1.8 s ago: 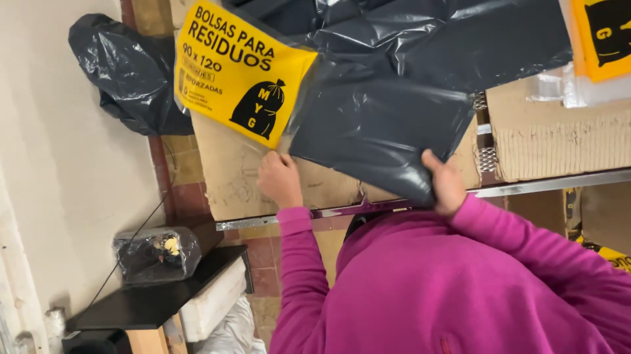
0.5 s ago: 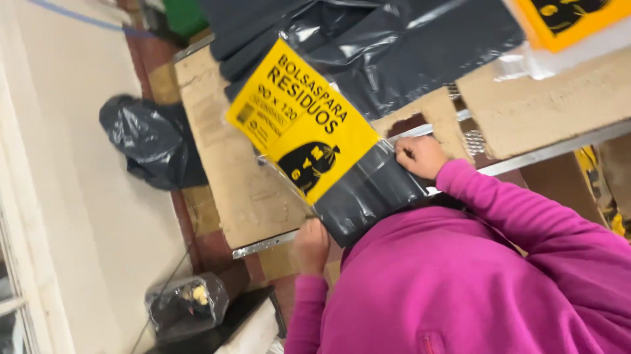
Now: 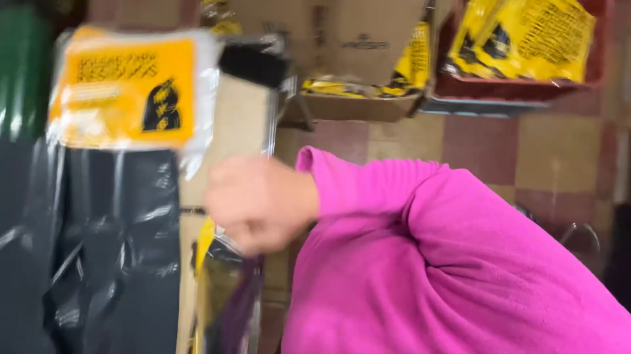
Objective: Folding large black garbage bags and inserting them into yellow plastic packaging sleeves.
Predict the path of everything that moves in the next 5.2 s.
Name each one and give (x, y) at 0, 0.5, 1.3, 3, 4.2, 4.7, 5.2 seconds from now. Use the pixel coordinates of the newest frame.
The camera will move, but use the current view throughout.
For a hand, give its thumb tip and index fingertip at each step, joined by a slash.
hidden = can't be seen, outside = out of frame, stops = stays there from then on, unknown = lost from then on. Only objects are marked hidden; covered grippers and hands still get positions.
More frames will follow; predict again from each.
folded black garbage bag: (229, 300) (396, 133) hidden hidden hidden hidden hidden
yellow printed packaging sleeve: (215, 290) (388, 125) hidden hidden hidden hidden hidden
large black garbage bag: (94, 246) (94, 246) (71, 281) (120, 318) (112, 277) (105, 287) (93, 276)
right hand: (235, 238)/(238, 221) (450, 136)/(438, 121) (162, 156)/(152, 142) unknown

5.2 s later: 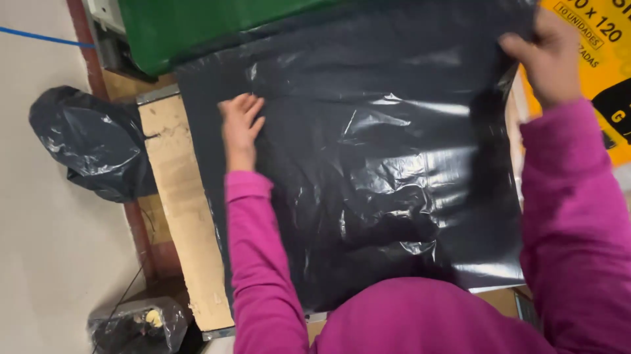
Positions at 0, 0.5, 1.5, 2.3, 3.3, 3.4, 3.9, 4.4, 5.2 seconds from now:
large black garbage bag: (360, 157) (363, 189) (368, 201) (385, 195) (437, 197) (444, 202) (478, 216) (473, 225) (492, 201)
yellow printed packaging sleeve: (596, 54) (596, 54) (596, 54) (596, 54) (596, 54) (596, 54) (596, 54) outside (443, 152)
left hand: (228, 103)/(251, 94) (187, 158)/(189, 156) (277, 272)/(269, 266) (298, 264)/(292, 241) (383, 180)/(369, 177) (410, 168)/(392, 157) (625, 162)/(623, 152) outside (449, 275)/(458, 264)
right hand: (507, 44)/(508, 30) (514, 100)/(506, 94) (471, 234)/(474, 222) (403, 226)/(406, 198) (448, 262)/(443, 254) (473, 261)/(472, 258) (507, 222)/(505, 203) (497, 242)/(490, 232) (490, 203)/(484, 182)

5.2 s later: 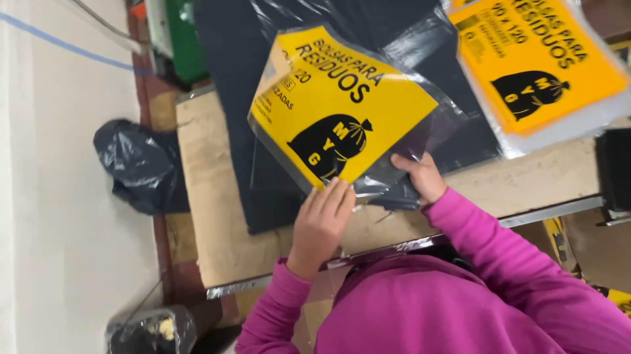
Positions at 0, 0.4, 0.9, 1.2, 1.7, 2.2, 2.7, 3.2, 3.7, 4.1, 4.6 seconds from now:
large black garbage bag: (399, 157) (375, 136) (455, 202) (391, 244) (400, 235) (378, 211) (317, 249) (312, 250) (352, 343) outside outside
yellow printed packaging sleeve: (337, 106) (267, 132) (237, 169) (236, 169) (242, 181) (244, 200) (244, 169) (277, 182) (343, 287) outside outside
left hand: (349, 205)/(351, 190) (278, 211)/(278, 211) (284, 214)/(280, 213) (285, 212)/(279, 215) (292, 221)/(288, 219) (294, 256)/(290, 262) (255, 249)/(254, 254) (271, 289)/(267, 293) outside outside outside
right hand: (396, 158)/(392, 143) (386, 162)/(388, 151) (498, 240)/(504, 223) (444, 253)/(441, 242) (454, 231)/(448, 226) (420, 219)/(417, 212) (332, 179)/(330, 177) (356, 234)/(361, 234) outside/(366, 320) outside outside

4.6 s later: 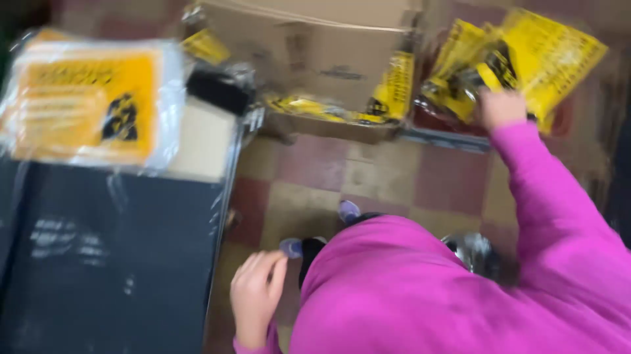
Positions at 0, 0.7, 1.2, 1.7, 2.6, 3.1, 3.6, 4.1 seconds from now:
large black garbage bag: (104, 261) outside outside outside outside outside outside outside
left hand: (281, 260)/(278, 259) outside outside outside outside outside outside outside
right hand: (470, 104)/(477, 101) (139, 173)/(149, 145) (146, 178)/(154, 172) unknown

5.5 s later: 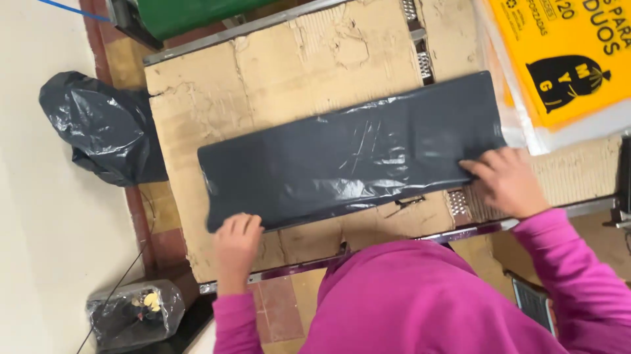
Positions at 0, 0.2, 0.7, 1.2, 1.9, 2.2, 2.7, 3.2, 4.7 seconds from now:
large black garbage bag: (355, 155) (358, 159) (365, 169) (362, 214) (442, 172) (485, 166) (576, 129) outside hidden
large black garbage bag: hidden hidden hidden hidden hidden outside outside outside (402, 99)
left hand: (258, 222)/(255, 213) (310, 184)/(297, 166) (276, 210)/(254, 181) (324, 239)/(321, 238) (392, 158)/(378, 154) (479, 120)/(471, 114) (603, 77)/(612, 68) (383, 49)/(390, 43) (187, 288)/(192, 277)
right hand: (476, 183)/(466, 162) (400, 176)/(400, 152) (419, 150)/(434, 120) (315, 266)/(312, 250) (491, 185)/(485, 177) (539, 138)/(579, 115) (580, 146)/(571, 138) outside (568, 145)/(564, 144)

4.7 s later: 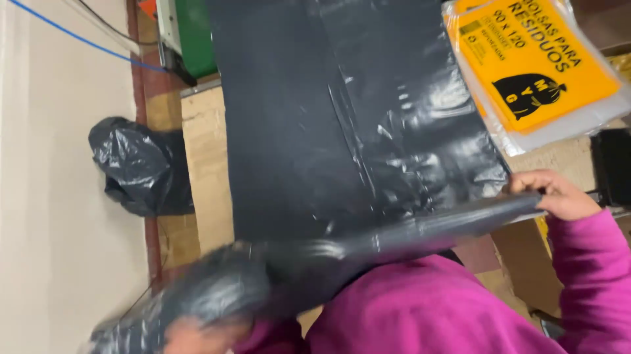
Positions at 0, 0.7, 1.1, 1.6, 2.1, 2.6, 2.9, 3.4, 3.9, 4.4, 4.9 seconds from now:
large black garbage bag: (350, 148) (339, 96) (336, 125) (326, 130) (341, 99) (342, 113) (340, 108) (341, 136) (347, 156) (313, 131) (314, 151)
left hand: (170, 306)/(176, 299) (244, 180)/(227, 185) (247, 238)/(240, 244) (227, 114)/(226, 134) (220, 101)/(215, 99) (335, 94)/(327, 75) (218, 117)/(252, 114) (236, 152)/(228, 146) unknown
right hand: (526, 203)/(524, 203) (472, 147)/(479, 143) (464, 191)/(482, 163) (379, 150)/(368, 133) (426, 5)/outside (422, 13)/(426, 4) (467, 67)/(472, 54) (473, 85)/(462, 82) (478, 68)/(476, 65) (423, 162)/(419, 154) (385, 139)/(392, 114)

